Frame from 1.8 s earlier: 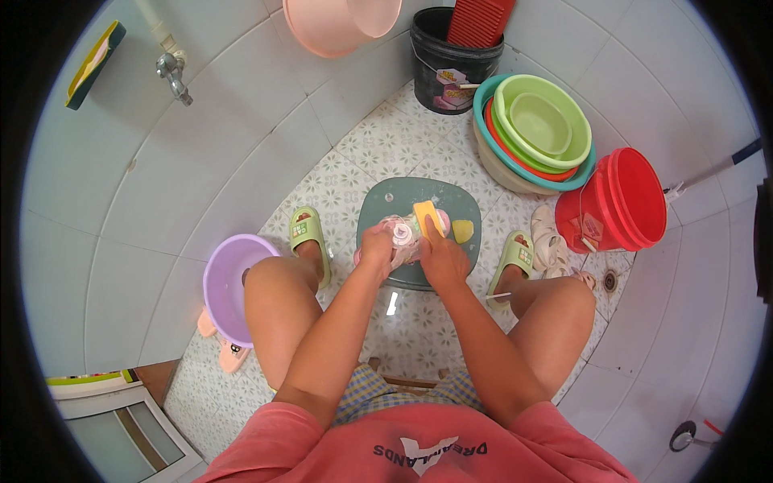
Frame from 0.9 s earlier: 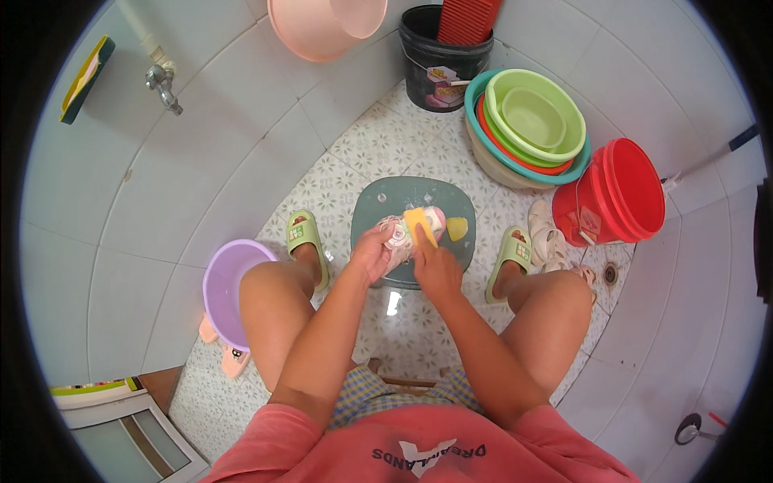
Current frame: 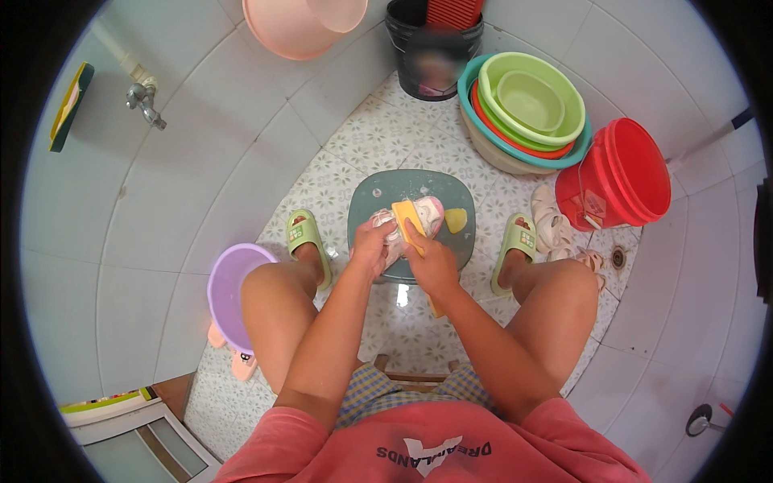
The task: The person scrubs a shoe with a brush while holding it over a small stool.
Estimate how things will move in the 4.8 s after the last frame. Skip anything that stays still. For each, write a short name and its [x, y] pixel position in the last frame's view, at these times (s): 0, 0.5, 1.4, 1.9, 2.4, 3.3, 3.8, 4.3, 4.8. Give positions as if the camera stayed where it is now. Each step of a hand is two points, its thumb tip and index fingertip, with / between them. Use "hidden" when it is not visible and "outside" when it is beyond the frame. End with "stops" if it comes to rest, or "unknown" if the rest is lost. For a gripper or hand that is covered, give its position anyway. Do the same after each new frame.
yellow scrub brush: [413, 232] [417, 217] [413, 225] [426, 214] [417, 225] [403, 226] [424, 212] [412, 222] [417, 215]
left hand: [397, 223]/[398, 214] [393, 223]/[397, 219] [390, 221]/[399, 214] [390, 222]/[398, 215] [386, 223]/[394, 217] [378, 219]/[390, 215] stops

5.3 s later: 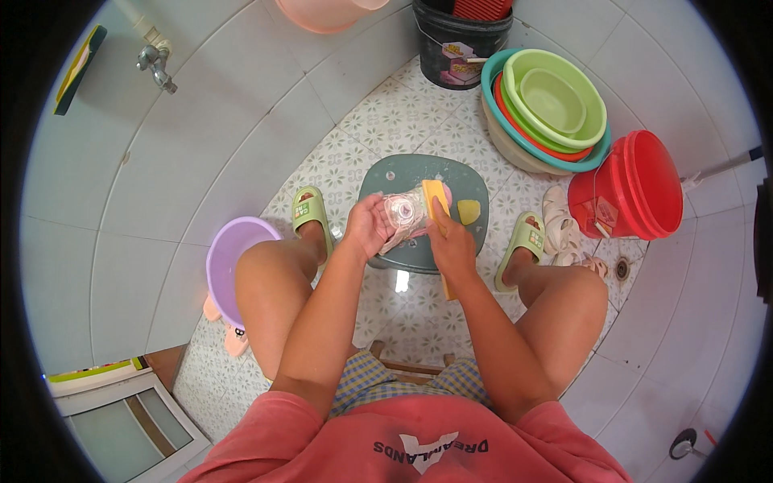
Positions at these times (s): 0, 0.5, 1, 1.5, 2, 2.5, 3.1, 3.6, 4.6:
pink and white child's sandal: [406, 213] [404, 214] [408, 214] [405, 213] [408, 208] [410, 211] [399, 212] [396, 229] [398, 202]
yellow scrub brush: [438, 219] [431, 224] [435, 227] [430, 217] [439, 217] [451, 208] [422, 212] [442, 226] [441, 209]
left hand: [381, 195]/[400, 198] [400, 205]/[416, 198] [404, 203]/[410, 203] [403, 213]/[409, 201] [423, 213]/[434, 205] [428, 229]/[425, 216] [411, 208]/[412, 209] [406, 213]/[422, 192] [393, 197]/[385, 192]
right hand: [430, 222]/[436, 199] [422, 223]/[429, 204] [427, 221]/[436, 202] [406, 229]/[445, 190] [421, 227]/[431, 200] [432, 212]/[462, 190] [424, 232]/[441, 204] [446, 216]/[450, 198] [429, 218]/[451, 182]

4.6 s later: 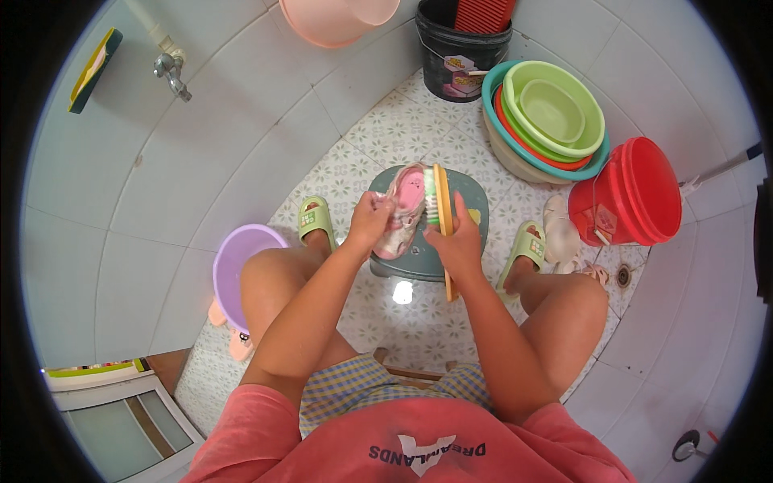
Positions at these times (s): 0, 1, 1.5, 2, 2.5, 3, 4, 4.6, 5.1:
pink and white child's sandal: [401, 211] [403, 213] [408, 211] [408, 212] [414, 212] [411, 211] [399, 228] [404, 226] [408, 219]
yellow scrub brush: [442, 217] [428, 195] [431, 193] [427, 193] [430, 191] [423, 188] [426, 192] [427, 198] [440, 196]
left hand: [396, 206]/[389, 202] [411, 218]/[398, 203] [421, 218]/[403, 202] [420, 218]/[404, 202] [422, 216]/[412, 197] [417, 212]/[411, 200] [402, 200]/[401, 191] [397, 217]/[402, 194] [396, 214]/[392, 197]
right hand: [430, 227]/[451, 192] [407, 206]/[422, 194] [419, 207]/[430, 185] [419, 209]/[426, 190] [421, 207]/[428, 200] [417, 207]/[425, 194] [427, 214]/[439, 194] [427, 220]/[438, 203] [441, 216]/[450, 203]

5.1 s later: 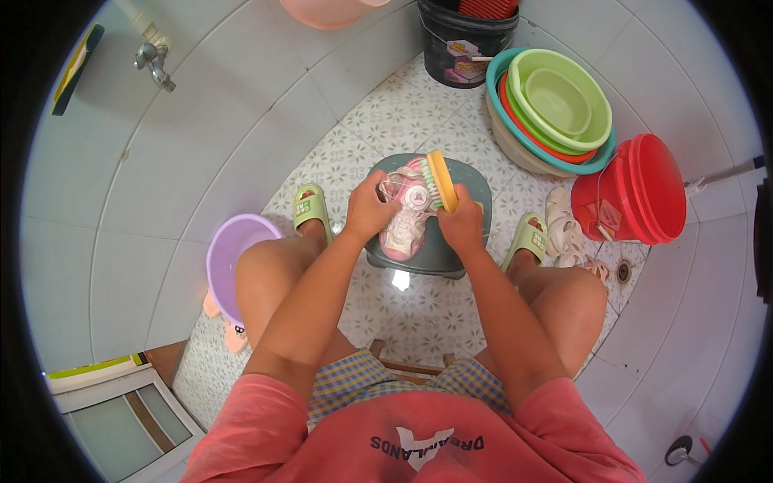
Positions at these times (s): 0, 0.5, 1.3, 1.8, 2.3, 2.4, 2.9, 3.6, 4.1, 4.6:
yellow scrub brush: [441, 186] [449, 186] [448, 188] [444, 187] [445, 191] [444, 191] [428, 199] [422, 221] [431, 236] [421, 238]
left hand: [394, 205]/[390, 187] [412, 186]/[412, 172] [386, 201]/[401, 192] [393, 225]/[404, 207] [403, 221]/[411, 208] [401, 220]/[411, 206] [387, 206]/[398, 219] [400, 226]/[399, 223] [397, 217]/[410, 217] [395, 206]/[411, 209]
right hand: [441, 207]/[451, 194] [443, 204]/[448, 190] [441, 200]/[454, 193] [442, 201]/[451, 192] [434, 199]/[437, 194] [433, 199]/[436, 193] [418, 215]/[415, 203] [416, 241]/[419, 215] [424, 236]/[428, 216] [415, 245]/[416, 223]

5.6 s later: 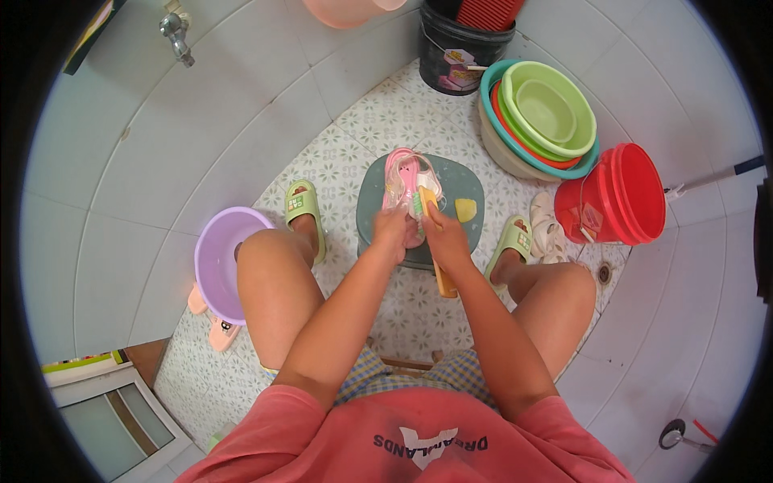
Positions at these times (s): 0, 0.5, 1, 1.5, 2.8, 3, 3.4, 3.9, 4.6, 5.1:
pink and white child's sandal: [408, 192] [408, 190] [403, 185] [401, 182] [403, 177] stops
yellow scrub brush: [432, 223] [439, 222] [426, 224] [427, 206] [431, 222] [415, 199] [426, 196] [422, 199] [414, 197] [423, 191]
left hand: [404, 204]/[414, 210] [402, 197]/[419, 201] [408, 203]/[421, 201] [403, 197]/[414, 194] [401, 191]/[414, 193] [396, 189]/[413, 189] [397, 192]/[414, 190] [397, 191]/[411, 191] [397, 189]/[413, 189] [407, 199]/[412, 194]
right hand: [426, 219]/[430, 202] [428, 220]/[433, 200] [420, 247]/[422, 217] [420, 229]/[426, 201] [420, 236]/[428, 209] [408, 218]/[415, 191] [417, 217]/[423, 190] [416, 211]/[428, 187] [406, 214]/[414, 188] [416, 214]/[424, 184]

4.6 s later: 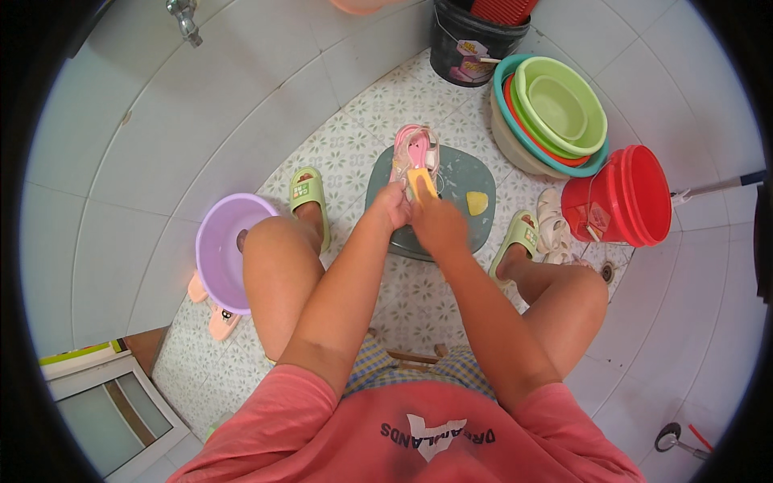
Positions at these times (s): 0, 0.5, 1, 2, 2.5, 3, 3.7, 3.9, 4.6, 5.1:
yellow scrub brush: [423, 188] [432, 183] [426, 190] [432, 203] [432, 211] [434, 218] [428, 185] [428, 212] [430, 197] [429, 189]
right hand: [415, 206]/[423, 180] [425, 206]/[434, 176] [421, 213]/[429, 182] [421, 222]/[431, 193] [421, 227]/[432, 199] [425, 234]/[434, 205] [421, 211]/[431, 180] [422, 227]/[429, 198] [424, 208]/[432, 184] [421, 203]/[428, 179]

